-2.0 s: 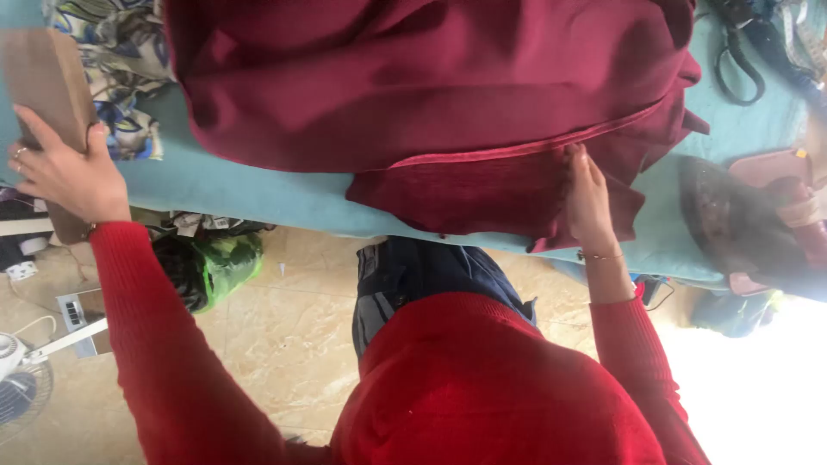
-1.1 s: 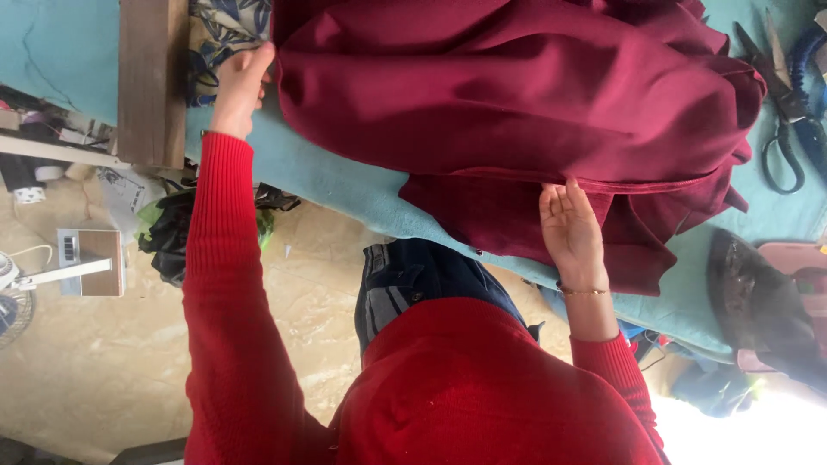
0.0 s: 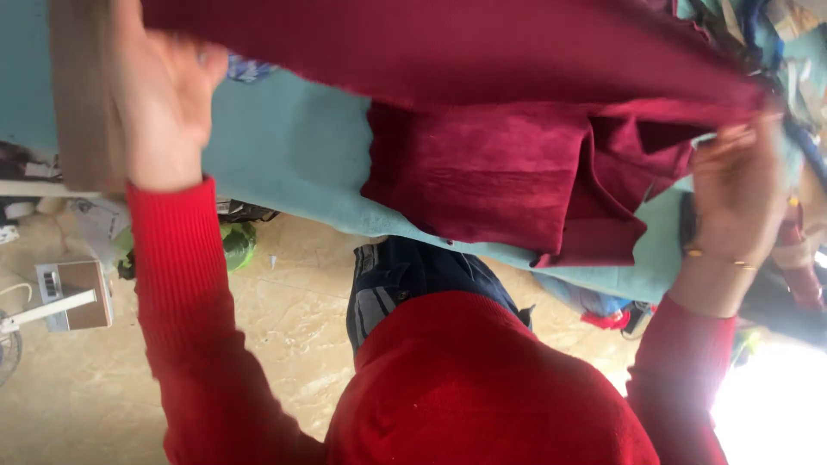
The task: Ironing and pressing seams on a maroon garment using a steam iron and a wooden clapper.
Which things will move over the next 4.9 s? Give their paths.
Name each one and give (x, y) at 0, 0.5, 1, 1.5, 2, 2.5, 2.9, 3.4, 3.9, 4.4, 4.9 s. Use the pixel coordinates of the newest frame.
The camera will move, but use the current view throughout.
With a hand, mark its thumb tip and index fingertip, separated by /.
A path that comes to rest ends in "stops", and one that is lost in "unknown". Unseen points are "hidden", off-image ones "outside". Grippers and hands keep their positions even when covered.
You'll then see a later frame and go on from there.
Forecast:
maroon garment: (452, 45) (453, 111) (462, 113) stops
steam iron: (786, 278) (786, 278) (786, 278) (786, 278) (786, 278) (786, 278) (786, 278) (786, 278) (747, 270) (605, 222) (570, 219)
left hand: outside/(152, 16) (234, 104)/(242, 114) (364, 181)/(381, 168) (383, 159)/(380, 155) (471, 226)/(475, 196) (489, 224)/(476, 178) (500, 222)/(494, 179) (515, 232)/(508, 176) (512, 232)/(509, 180) (508, 233)/(503, 180) (453, 219)/(453, 181)
right hand: (765, 112)/(760, 120) (603, 175)/(603, 182) (486, 249)/(490, 210) (477, 235)/(481, 182) (473, 221)/(483, 173) (495, 224)/(514, 179) (525, 225)/(545, 183) (684, 217)/(722, 223) (749, 260)/(758, 227) (586, 230)/(612, 201) (559, 229)/(584, 199)

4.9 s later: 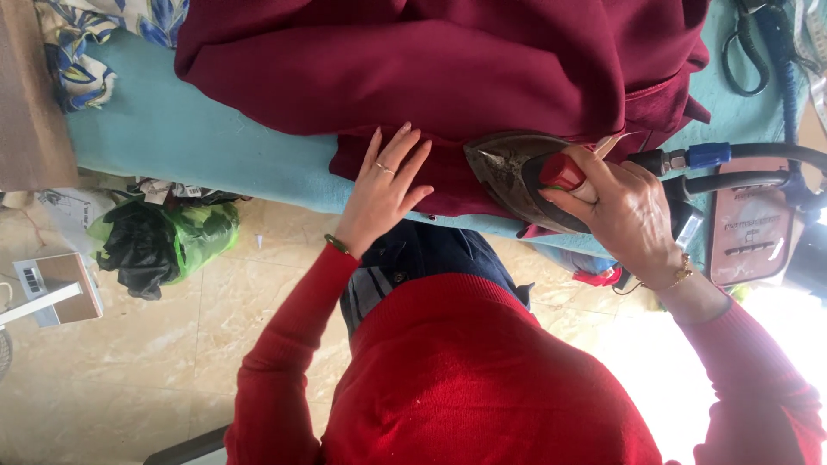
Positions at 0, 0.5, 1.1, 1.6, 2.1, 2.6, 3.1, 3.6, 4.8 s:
maroon garment: (433, 70) (433, 70) (433, 70) (433, 70) (433, 70) (433, 70) (433, 70) (433, 70) (442, 46)
wooden clapper: (26, 93) (26, 93) (26, 93) (2, 65) (5, 82) (93, 99) (383, 135) (520, 175) (108, 72)
steam iron: (556, 181) (525, 179) (484, 175) (508, 170) (557, 175) (538, 174) (588, 184) (734, 221) (783, 228)
left hand: (433, 186)/(430, 144) (386, 153)/(388, 128) (339, 120)/(335, 110) (74, 81)/outside (10, 75)/outside (108, 128)/(32, 97) (369, 202)/(324, 149) (485, 214)/(511, 164) (144, 116)/(64, 81)
right hand: (545, 191)/(572, 156) (516, 191)/(536, 151) (475, 184)/(493, 144) (496, 175)/(527, 141) (547, 179)/(581, 149) (505, 189)/(539, 158) (558, 196)/(587, 154) (742, 207)/(747, 191) (584, 154)/(567, 150)

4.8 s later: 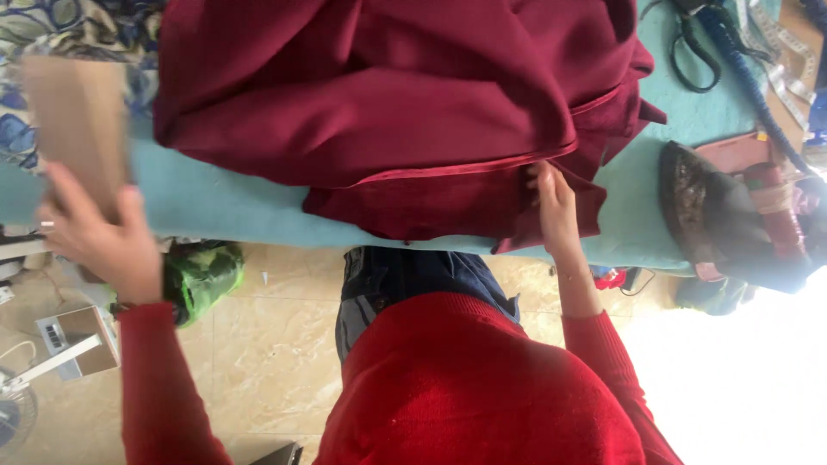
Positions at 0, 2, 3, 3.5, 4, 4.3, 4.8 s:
maroon garment: (401, 88) (486, 5) (394, 67) (395, 97) (415, 80) (391, 69) (393, 90)
wooden clapper: (84, 161) outside stops
right hand: (546, 171)/(532, 168) (744, 16)/(751, 1) (547, 114)/(557, 123) (621, 143)/(615, 143) (741, 20)/(718, 24) (610, 89)/(604, 88) (559, 140)/(564, 160)

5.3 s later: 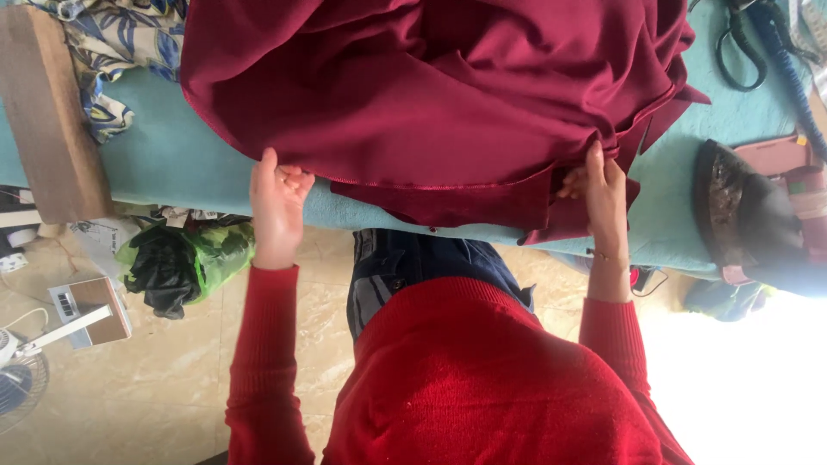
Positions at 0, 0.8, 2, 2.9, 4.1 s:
steam iron: (765, 217) (765, 217) (790, 221) (603, 212) (540, 211)
left hand: (274, 153)/(277, 163) (462, 230)/(448, 178) (493, 218)/(478, 175) (482, 218)/(478, 178) (430, 216)/(415, 172)
right hand: (595, 148)/(576, 166) (493, 230)/(500, 177) (817, 201)/(821, 172) (593, 222)/(606, 182) (546, 232)/(555, 196)

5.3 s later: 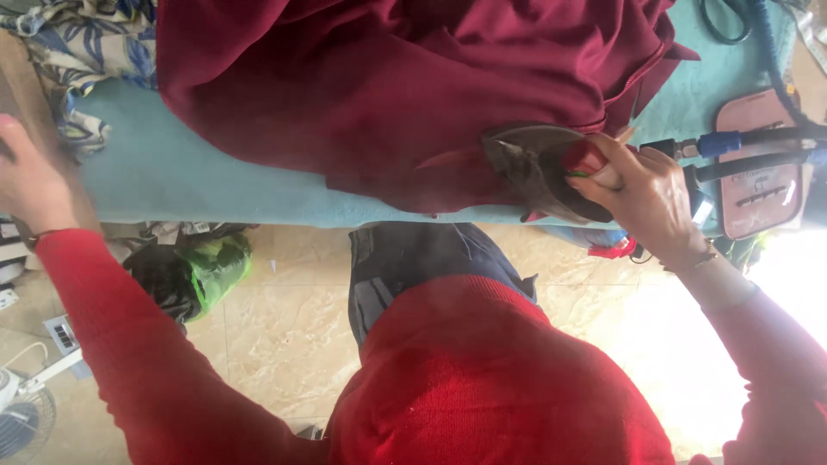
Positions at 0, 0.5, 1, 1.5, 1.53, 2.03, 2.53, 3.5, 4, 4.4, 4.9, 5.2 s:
maroon garment: (407, 78) (407, 78) (407, 78) (407, 78) (407, 78) (407, 78) (407, 78) (395, 55) (412, 50) (416, 70) (440, 16) (409, 67)
wooden clapper: hidden (47, 177) (246, 172) (532, 165) (536, 160) (527, 144) (186, 163) (60, 137) stops
steam iron: (569, 171) (532, 175) (617, 165) (718, 180) (728, 179) (786, 164) (783, 155) stops
right hand: (572, 180)/(590, 139) (526, 193)/(542, 147) (621, 169)/(637, 132) (733, 164)/(742, 139) (743, 162)/(748, 140) (803, 136)/(817, 116) (627, 128)/(615, 117) (594, 115)/(590, 127) (610, 86)/(596, 95) (592, 94)/(595, 100) outside/(705, 17) (604, 79)/(609, 81)

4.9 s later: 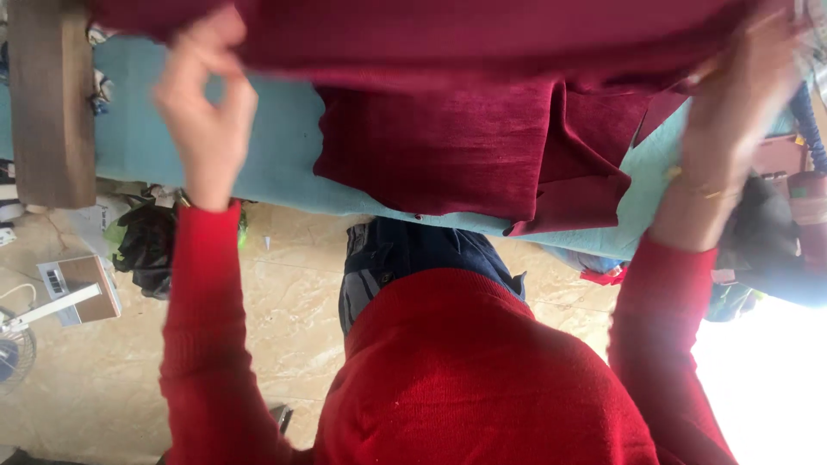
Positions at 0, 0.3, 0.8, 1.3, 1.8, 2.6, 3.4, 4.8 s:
maroon garment: (446, 36) (415, 78) stops
wooden clapper: (52, 101) (52, 101) (52, 101) (52, 101) (52, 101) (52, 101) (52, 101) (505, 162)
steam iron: (773, 232) (773, 232) (773, 232) (773, 232) (764, 222) (521, 180) (504, 178) (770, 211)
left hand: (228, 75)/(233, 75) (280, 139)/(278, 140) (307, 161)/(307, 138) (474, 202)/(468, 153) (460, 195)/(437, 151) (423, 193)/(397, 157) (99, 101)/(26, 85) (509, 193)/(547, 130)
right hand: (729, 47)/(715, 71) (611, 115)/(616, 117) (624, 133)/(641, 128) (526, 200)/(534, 153) (782, 201)/(782, 188) (522, 191)/(547, 155) (494, 196)/(525, 164) (779, 181)/(792, 172)

